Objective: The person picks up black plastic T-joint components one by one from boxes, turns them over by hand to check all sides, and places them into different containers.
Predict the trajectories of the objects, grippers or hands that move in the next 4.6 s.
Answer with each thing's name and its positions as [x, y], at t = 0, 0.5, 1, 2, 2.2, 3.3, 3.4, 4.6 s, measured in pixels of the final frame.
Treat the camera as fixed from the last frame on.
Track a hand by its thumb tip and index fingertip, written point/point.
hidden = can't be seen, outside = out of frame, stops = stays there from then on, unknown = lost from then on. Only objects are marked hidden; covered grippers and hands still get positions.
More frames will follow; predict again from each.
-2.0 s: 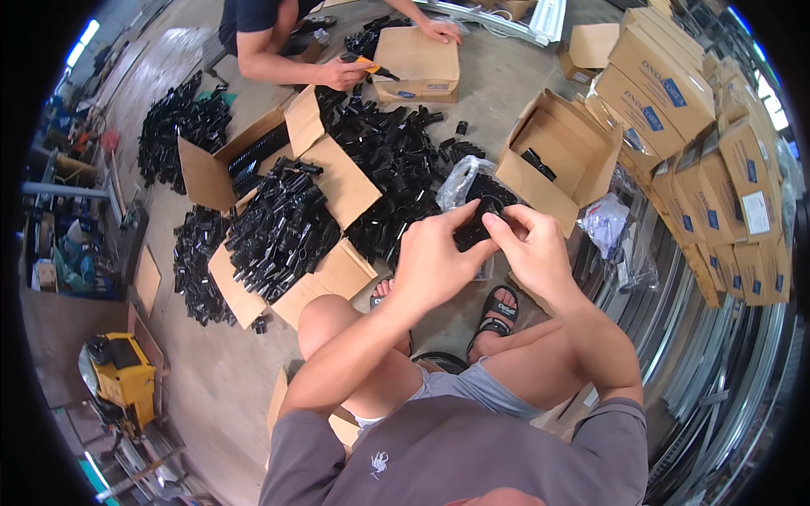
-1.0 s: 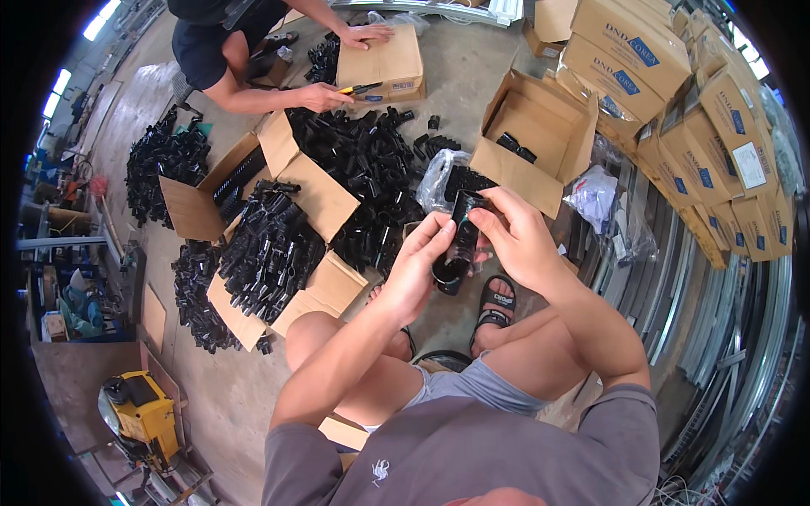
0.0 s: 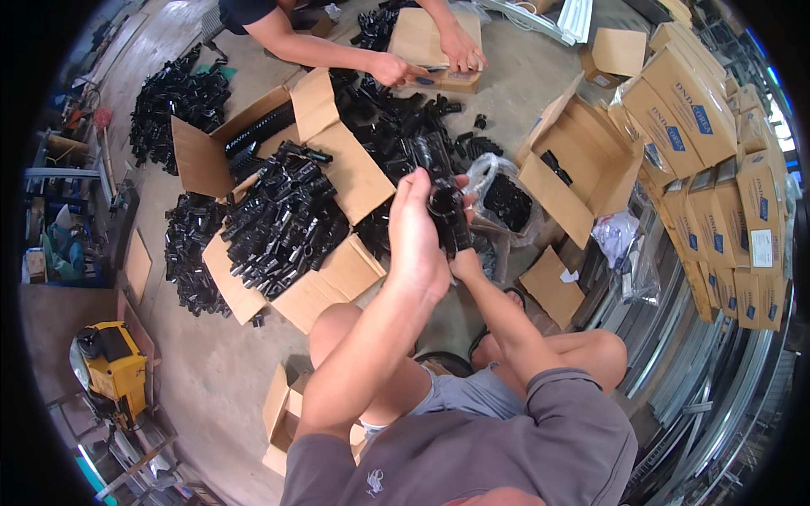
black plastic T-joint: [443, 196] [463, 194] [498, 212] [518, 225] [517, 225] [517, 218] stops
left hand: [417, 171]/[442, 174] [436, 174]/[454, 179] [481, 201]/[497, 209] [508, 220]/[503, 211] stops
right hand: [455, 257]/[452, 254] [466, 242]/[464, 239] [542, 214]/[538, 200] [529, 234]/[526, 224] [530, 231]/[526, 223] [527, 230]/[526, 225] stops

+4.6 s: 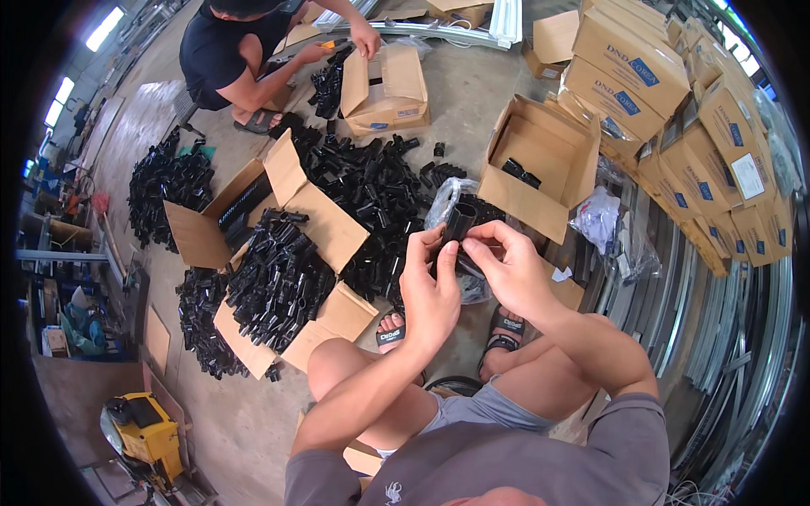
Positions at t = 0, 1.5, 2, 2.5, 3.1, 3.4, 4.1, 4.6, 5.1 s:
black plastic T-joint: [457, 234] [478, 228] [477, 229] [465, 220] [416, 227] [398, 233] [409, 237] [407, 244] [405, 209]
left hand: [450, 243]/[444, 230] [473, 251]/[488, 232] [477, 265]/[482, 251] [471, 262]/[470, 247] [393, 258]/[389, 235] [382, 263]/[377, 242] [396, 258]/[388, 218] [399, 255]/[391, 224] [392, 244]/[379, 210]
right hand: [467, 245]/[469, 238] [517, 208]/[508, 215] [513, 216]/[506, 224] [520, 205]/[499, 208] [485, 226]/[490, 227] [482, 222]/[483, 218] [425, 225]/[427, 216] [406, 241]/[405, 238] [457, 219]/[452, 208]

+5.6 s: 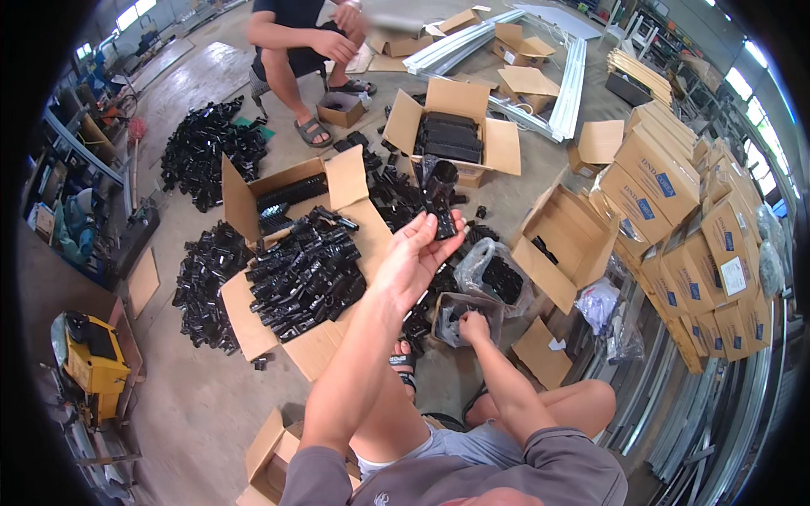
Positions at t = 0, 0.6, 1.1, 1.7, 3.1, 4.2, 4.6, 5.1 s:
black plastic T-joint: [439, 196] [462, 217] [465, 225] [475, 217] [488, 222] [498, 230] stops
left hand: [431, 216]/[448, 212] [457, 230]/[471, 224] [465, 236]/[476, 235] [479, 239]/[488, 231] [487, 247]/[489, 237] [496, 253]/[499, 242] stops
right hand: [460, 320]/[461, 319] [462, 342]/[464, 331] [463, 327]/[463, 322] [496, 238]/[499, 230] [499, 242]/[501, 237] [511, 248]/[507, 250] [506, 248]/[506, 244] [507, 250]/[507, 243]

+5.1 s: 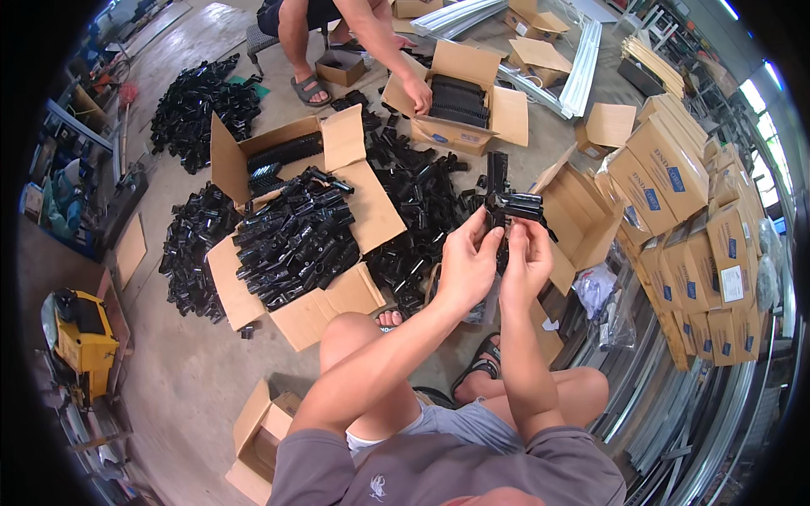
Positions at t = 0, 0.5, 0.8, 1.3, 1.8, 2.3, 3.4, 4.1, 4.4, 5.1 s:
black plastic T-joint: [504, 202] [506, 203] [506, 204] [525, 211] [528, 226] [508, 237] hidden hidden hidden hidden
left hand: [498, 229]/[499, 216] [501, 231]/[506, 216] [501, 232]/[507, 219] [520, 240]/[530, 226] [518, 250]/[511, 218] [498, 246]/[487, 224] [525, 269]/[517, 246] [453, 184]/[467, 190] [479, 260]/[476, 235] [494, 313]/[498, 269]
right hand: [512, 225]/[511, 218] [513, 226]/[514, 220] [516, 227]/[517, 222] [564, 233]/[572, 217] [550, 237]/[549, 221] [532, 251]/[529, 233] [520, 275]/[489, 254] [474, 250]/[471, 253] [479, 251]/[478, 259] [484, 195]/[493, 191]

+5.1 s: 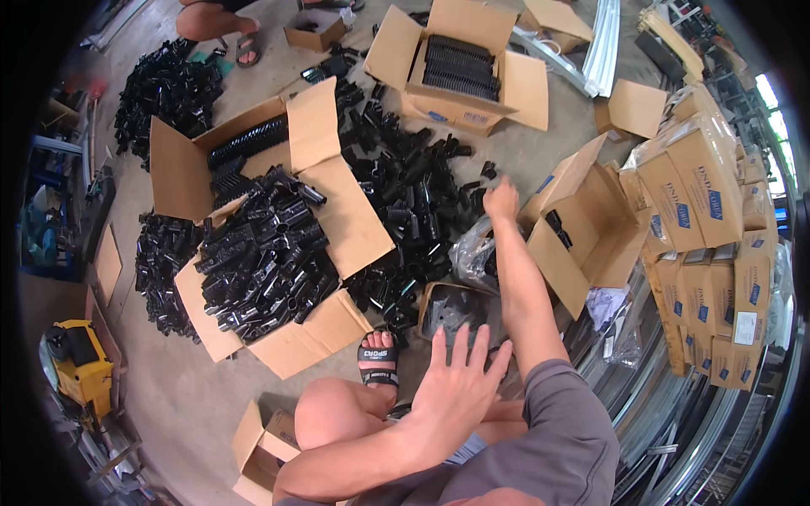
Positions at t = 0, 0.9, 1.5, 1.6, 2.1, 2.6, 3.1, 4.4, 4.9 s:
left hand: [497, 387]/[508, 336] [235, 254]/[314, 169] [243, 249]/[325, 167] [249, 250]/[331, 169] [366, 252]/[415, 229] [537, 343]/[531, 314] [521, 379]/[524, 329] [512, 384]/[518, 337] [500, 295]/[474, 258]
right hand: [489, 184]/[501, 179] [495, 195]/[507, 196] [497, 199]/[504, 200] [498, 198]/[505, 200] [514, 173]/[521, 171] [511, 182]/[510, 179] [480, 200]/[495, 198] [509, 183]/[510, 188] [516, 181]/[502, 177]

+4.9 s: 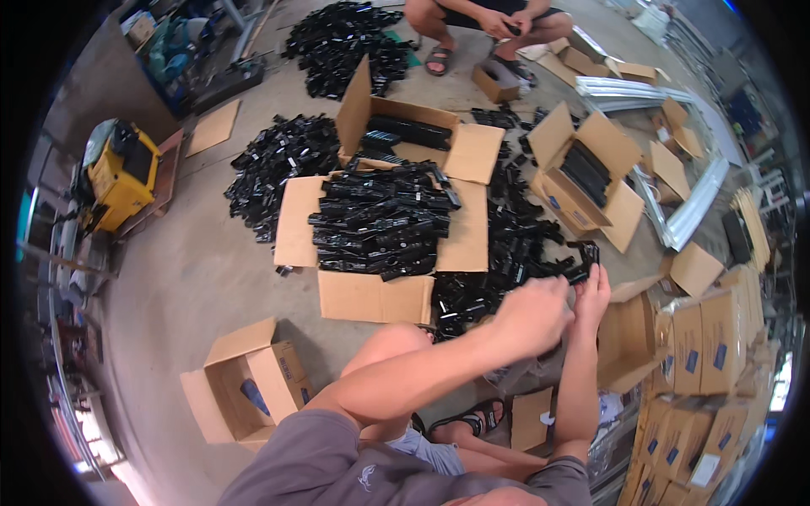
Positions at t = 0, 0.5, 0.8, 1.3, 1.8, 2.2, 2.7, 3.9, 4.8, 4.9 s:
black plastic T-joint: [583, 263] [608, 342] [605, 356] [596, 333] [587, 333] [586, 355] [591, 358] [568, 352] [599, 333] [596, 327]
left hand: [568, 319]/[561, 290] [603, 372]/[607, 365] [593, 384]/[595, 379] [593, 345]/[592, 350] [584, 348]/[581, 348] [581, 375]/[579, 369] [579, 387]/[585, 373] [557, 374]/[556, 367] [593, 356]/[570, 352] [591, 354]/[574, 351]
right hand: [595, 267]/[587, 261] [624, 348]/[615, 338] [623, 368]/[622, 358] [588, 371]/[610, 352] [586, 373]/[600, 349] [594, 376]/[617, 345] [607, 374]/[619, 373] [586, 372]/[598, 365] [538, 339]/[537, 338] [538, 339]/[537, 338]

